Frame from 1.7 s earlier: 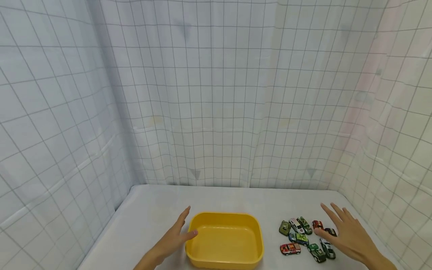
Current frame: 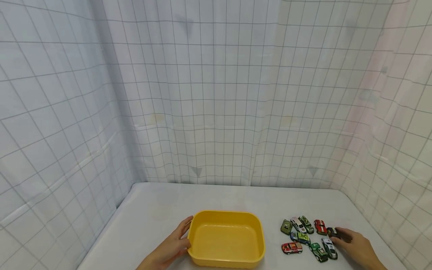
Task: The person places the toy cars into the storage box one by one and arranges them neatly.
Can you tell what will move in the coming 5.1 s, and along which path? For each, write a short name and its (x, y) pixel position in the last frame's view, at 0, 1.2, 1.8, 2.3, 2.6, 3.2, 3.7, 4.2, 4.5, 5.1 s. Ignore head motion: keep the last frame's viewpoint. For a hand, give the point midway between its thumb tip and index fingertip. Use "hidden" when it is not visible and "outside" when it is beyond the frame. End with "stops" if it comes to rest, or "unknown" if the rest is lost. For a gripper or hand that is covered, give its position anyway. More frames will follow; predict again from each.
black toy car: (334, 233) (339, 231) (331, 222) (324, 218) (318, 217) (299, 215) (283, 211) (269, 211) (258, 213) (239, 218)
right hand: (325, 234) (330, 230) (322, 220) (314, 218) (309, 217) (290, 214) (273, 210) (259, 211) (248, 212) (230, 218)

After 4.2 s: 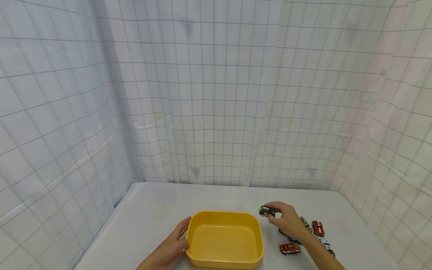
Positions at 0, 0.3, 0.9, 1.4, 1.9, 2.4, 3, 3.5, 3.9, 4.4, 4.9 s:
black toy car: (268, 211) (257, 213) (238, 218) (223, 223) (210, 226) (205, 229) stops
right hand: (258, 211) (247, 213) (229, 218) (213, 224) (199, 226) (195, 229) (194, 231) (197, 225) (199, 225) (207, 224) (217, 223)

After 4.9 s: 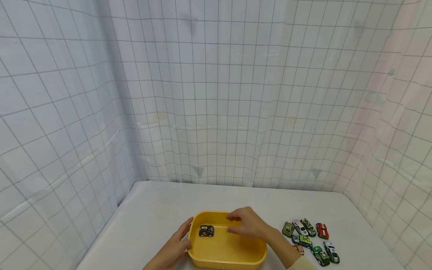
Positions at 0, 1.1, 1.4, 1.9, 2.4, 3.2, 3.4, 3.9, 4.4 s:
right hand: (220, 223) (243, 219) (248, 220) (258, 219) (268, 219) (283, 220) (289, 221) (303, 227) (315, 235)

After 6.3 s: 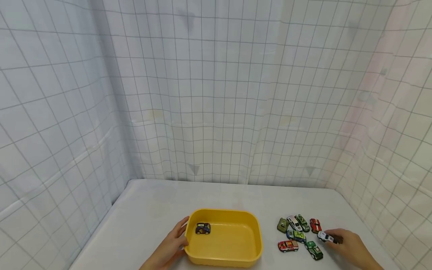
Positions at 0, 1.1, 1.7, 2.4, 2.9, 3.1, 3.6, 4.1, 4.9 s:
white and green toy car: (327, 238) (288, 215) (265, 213) (247, 217) (234, 220) (230, 221) (223, 224) (219, 225) (219, 229)
right hand: (316, 238) (276, 216) (254, 214) (235, 218) (224, 222) (220, 223) (213, 225) (209, 227) (210, 230)

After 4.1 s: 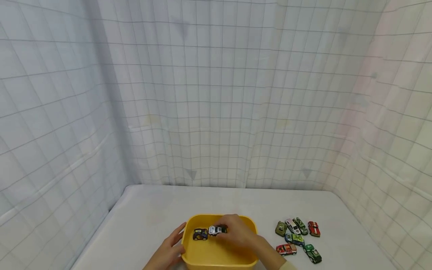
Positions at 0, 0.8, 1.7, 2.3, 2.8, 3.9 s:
right hand: (207, 232) (208, 235) (212, 227) (227, 224) (237, 221) (260, 226)

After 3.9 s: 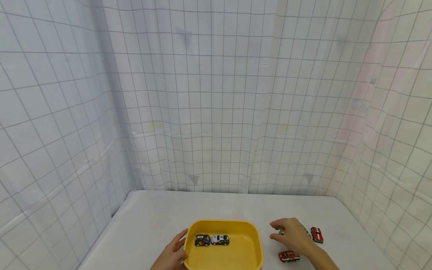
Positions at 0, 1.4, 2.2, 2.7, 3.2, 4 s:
green toy car: (316, 260) (316, 260) (316, 261) (317, 258) (316, 252) (288, 238)
right hand: (263, 231) (290, 243) (302, 254) (307, 259) (306, 254) (279, 239)

